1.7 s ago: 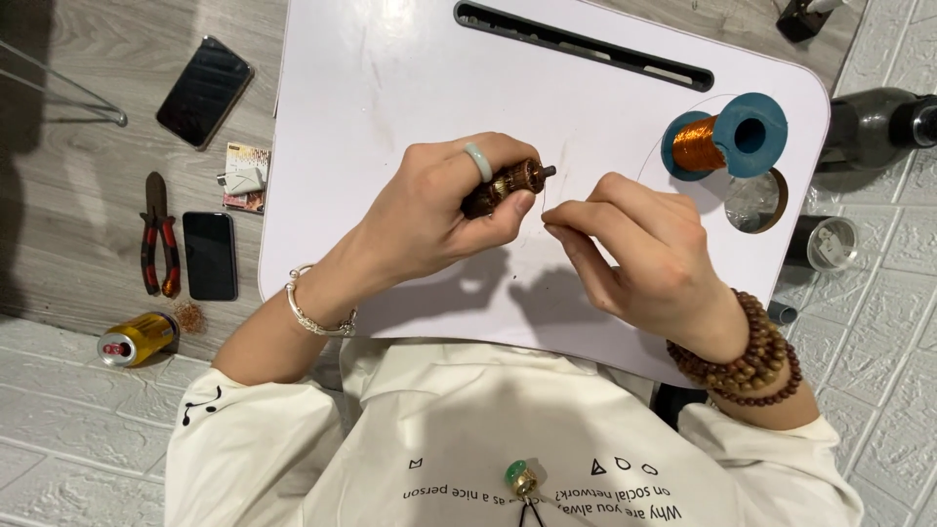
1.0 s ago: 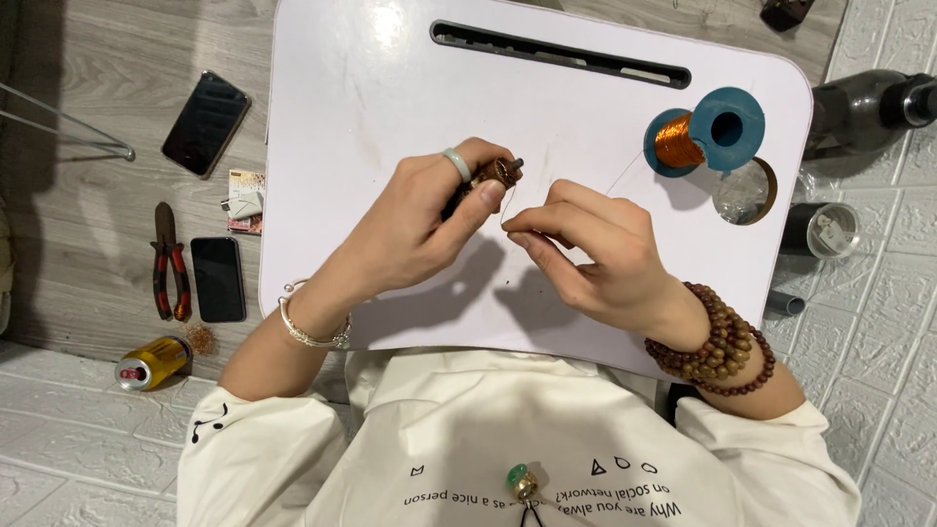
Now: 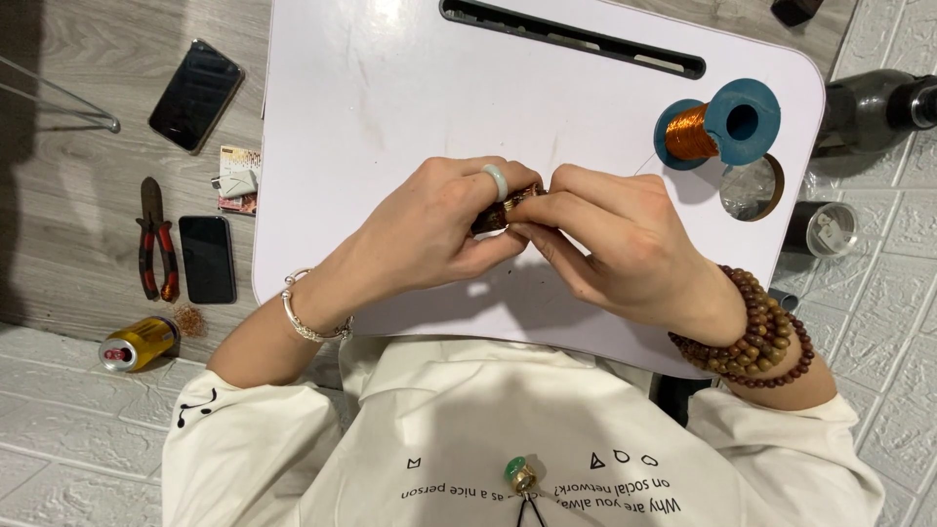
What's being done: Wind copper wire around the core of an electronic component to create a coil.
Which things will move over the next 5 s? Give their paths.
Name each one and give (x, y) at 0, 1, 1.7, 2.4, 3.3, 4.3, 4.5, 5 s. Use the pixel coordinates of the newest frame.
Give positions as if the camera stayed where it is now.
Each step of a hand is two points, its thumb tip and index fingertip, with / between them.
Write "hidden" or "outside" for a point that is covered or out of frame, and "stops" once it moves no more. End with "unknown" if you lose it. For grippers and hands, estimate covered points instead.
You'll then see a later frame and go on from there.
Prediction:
small copper-wound motor armature: (498, 215) (504, 226) (500, 220) (511, 228) (512, 222) (507, 216) (509, 220) (519, 210)
thin copper wire strand: (509, 221) (533, 185) (539, 176) (551, 153) (598, 157) (606, 239) (595, 198) (672, 180)
left hand: (525, 222)/(521, 206) (539, 240)/(533, 213) (540, 241)/(539, 202) (527, 227)/(542, 223) (518, 226)/(544, 201) (529, 220)/(539, 201) (530, 230)/(540, 206) (537, 217)/(547, 196)
right hand: (525, 214)/(518, 210) (536, 172)/(545, 180) (543, 169)/(549, 176) (558, 131)/(563, 142) (623, 132)/(626, 138) (628, 241)/(627, 238) (623, 189)/(619, 197) (723, 157)/(725, 150)

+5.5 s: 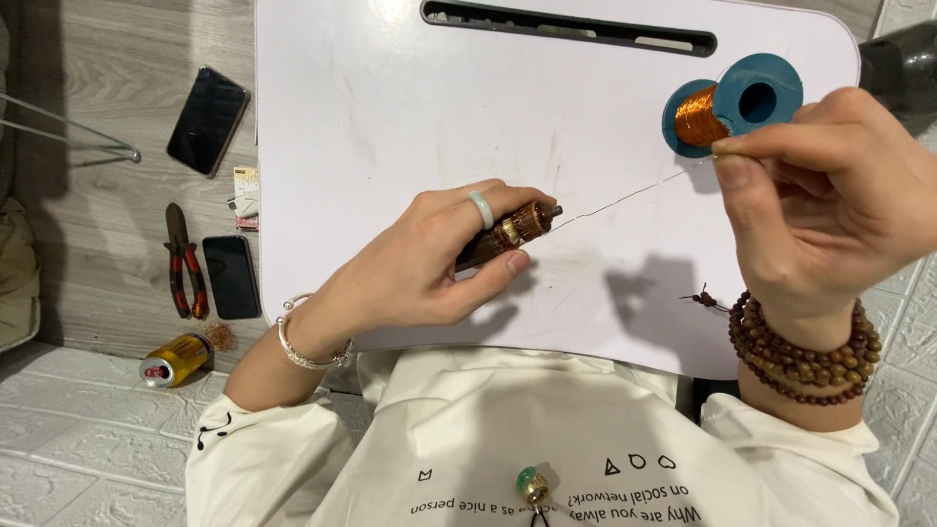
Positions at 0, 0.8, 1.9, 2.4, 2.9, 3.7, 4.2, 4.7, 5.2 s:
small copper-wound motor armature: (504, 236) (492, 243) (496, 258) (495, 258) (491, 236) (500, 216) (522, 229) (518, 249) (510, 230)
thin copper wire strand: (674, 177) (648, 176) (536, 247) (538, 242) (544, 237) (538, 231) (535, 239) (536, 228) (548, 250)
left hand: (526, 258)/(550, 208) (510, 251)/(517, 229) (512, 264)/(512, 248) (509, 263)/(520, 243) (517, 236)/(525, 214) (520, 227)/(541, 163) (527, 239)/(532, 196) (536, 255)/(528, 228) (531, 243)/(548, 189)
right hand: (732, 138)/(738, 140) (700, 134)/(704, 140) (546, 247)/(549, 231) (548, 234)/(549, 231) (554, 234)/(558, 228) (554, 231)/(553, 232) (547, 236)/(547, 233) (544, 220)/(542, 214) (563, 253)/(556, 251)

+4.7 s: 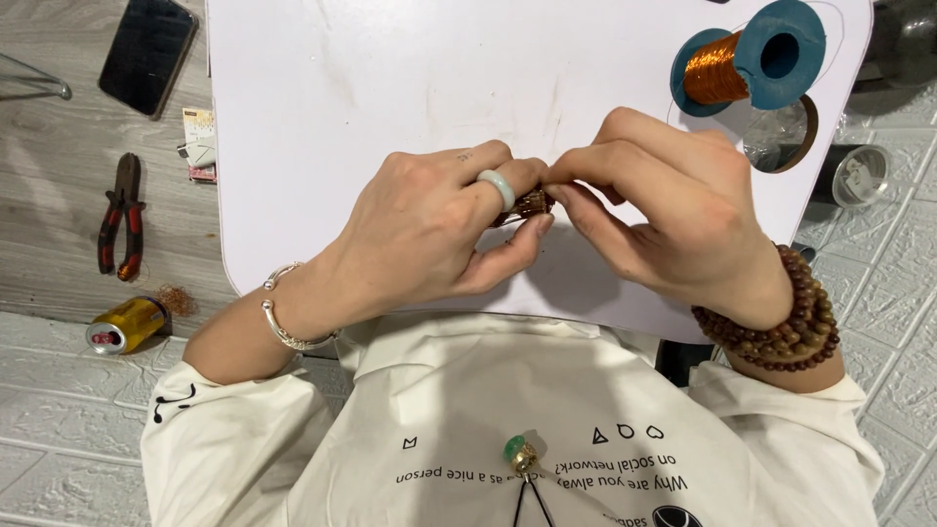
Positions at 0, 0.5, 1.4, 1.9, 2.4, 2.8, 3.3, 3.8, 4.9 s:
small copper-wound motor armature: (520, 208) (516, 185) (519, 189) (518, 197) (519, 206) (531, 203) (534, 215) (524, 226) (495, 194)
thin copper wire strand: (545, 183) (556, 209) (559, 219) (546, 229) (542, 233) (534, 232) (530, 238) (552, 200) (543, 212)
left hand: (541, 215)/(532, 184) (539, 200)/(562, 137) (534, 203)/(571, 142) (538, 214)/(568, 152) (545, 235)/(572, 159) (531, 216)/(550, 176) (537, 241)/(546, 192) (542, 238)/(538, 201) (534, 201)/(541, 171)
right hand: (554, 175)/(553, 167) (573, 213)/(565, 210) (578, 233)/(570, 221) (560, 241)/(553, 230) (555, 247)/(549, 234) (551, 237)/(540, 226) (551, 243)/(543, 226) (554, 201)/(567, 194) (552, 213)/(556, 206)

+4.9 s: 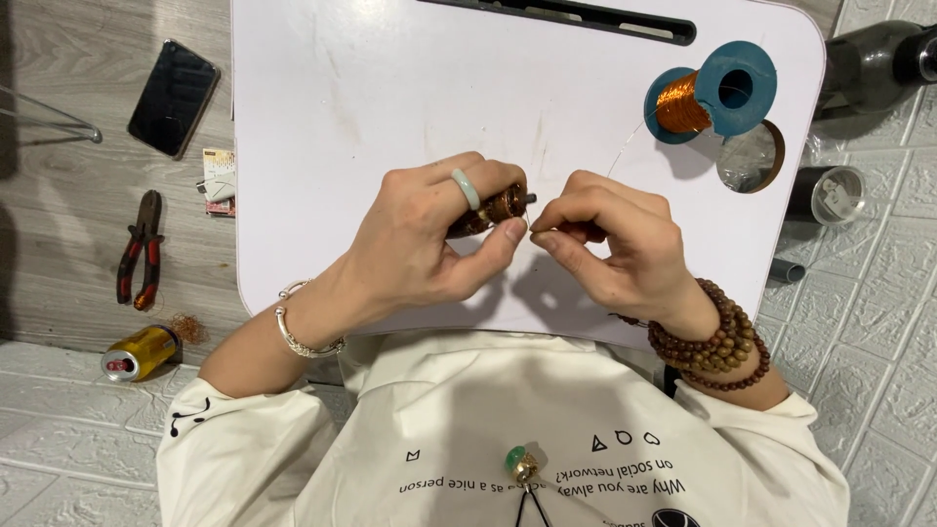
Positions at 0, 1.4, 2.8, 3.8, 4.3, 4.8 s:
small copper-wound motor armature: (485, 214) (475, 199) (496, 236) (491, 237) (487, 216) (504, 201)
thin copper wire strand: (530, 230) (546, 297) (540, 202) (527, 205) (531, 214) (519, 223)
left hand: (519, 219)/(524, 193) (510, 202)/(506, 187) (511, 250)/(536, 225) (516, 246)/(521, 233) (510, 219)/(515, 211) (510, 212)/(498, 194)
right hand: (538, 231)/(541, 225) (561, 324)/(557, 316) (545, 201)/(547, 191) (532, 204)/(536, 194) (543, 212)/(545, 207) (530, 223)/(532, 220)

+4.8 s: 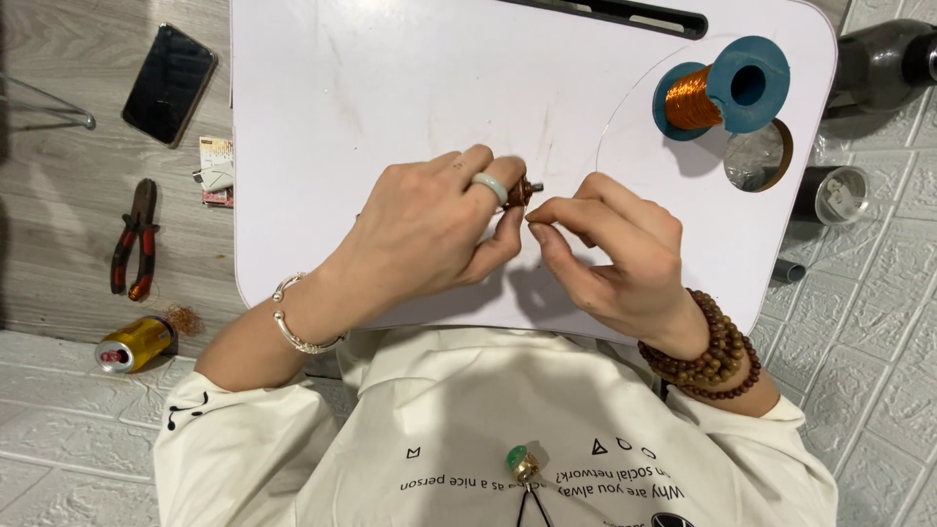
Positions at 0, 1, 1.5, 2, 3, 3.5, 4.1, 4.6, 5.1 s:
small copper-wound motor armature: (511, 196) (516, 241) (513, 200) (504, 215) (511, 211) (510, 212) (522, 189) (523, 191) (524, 210)
thin copper wire strand: (527, 220) (529, 222) (545, 243) (538, 253) (527, 258) (523, 261) (522, 236) (513, 229) (537, 178)
left hand: (517, 207)/(505, 188) (534, 255)/(498, 228) (531, 215)/(522, 178) (518, 234)/(547, 190) (512, 227)/(536, 198) (515, 225)/(528, 200) (521, 208)/(529, 174) (519, 201)/(518, 184) (540, 222)/(518, 192)
right hand: (538, 220)/(541, 216) (533, 217)/(543, 214) (557, 251)/(556, 243) (559, 263)/(545, 255) (545, 270)/(533, 259) (536, 274)/(529, 264) (535, 251)/(528, 234) (524, 244)/(517, 222) (552, 174)/(548, 170)

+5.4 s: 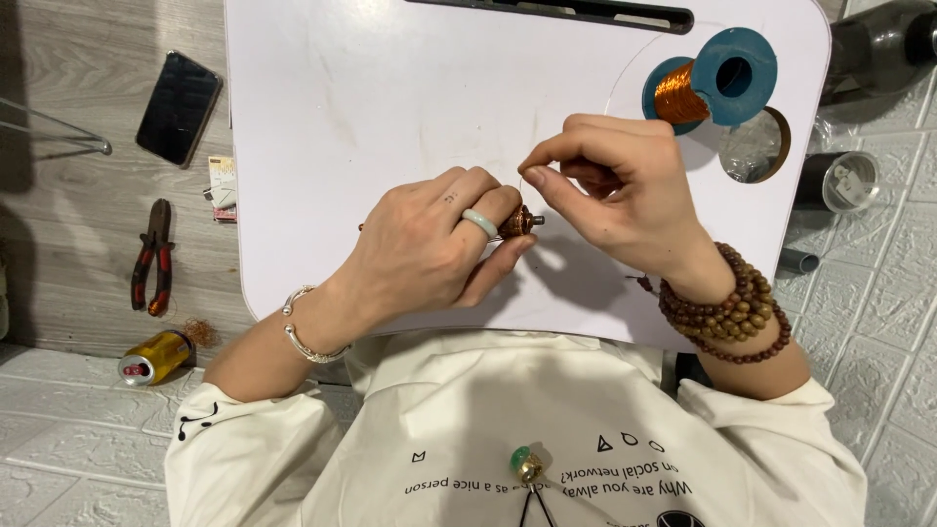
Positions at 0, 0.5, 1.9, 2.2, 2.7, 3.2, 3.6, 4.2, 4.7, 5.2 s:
small copper-wound motor armature: (511, 222) (498, 196) (478, 196) (453, 174) (462, 167) (475, 184) (470, 174) (474, 180) (475, 185) (478, 198)
thin copper wire strand: (521, 176) (522, 211) (526, 208) (534, 212) (514, 229) (511, 173) (506, 188) (509, 200) (511, 206) (512, 225)
left hand: (528, 235)/(504, 208) (516, 204)/(515, 168) (510, 198)/(527, 178) (487, 174)/(513, 158) (491, 162)/(507, 141) (501, 190)/(511, 156) (495, 178)/(504, 148) (497, 179)/(509, 176) (500, 184)/(512, 186) (502, 201)/(511, 188)
right hand: (525, 167)/(531, 174) (525, 214)/(522, 215) (544, 201)/(531, 211) (554, 217)/(544, 226) (540, 245)/(523, 243) (515, 175)/(504, 147) (518, 190)/(506, 190) (522, 197)/(513, 203) (523, 203)/(511, 206) (525, 216)/(520, 230)

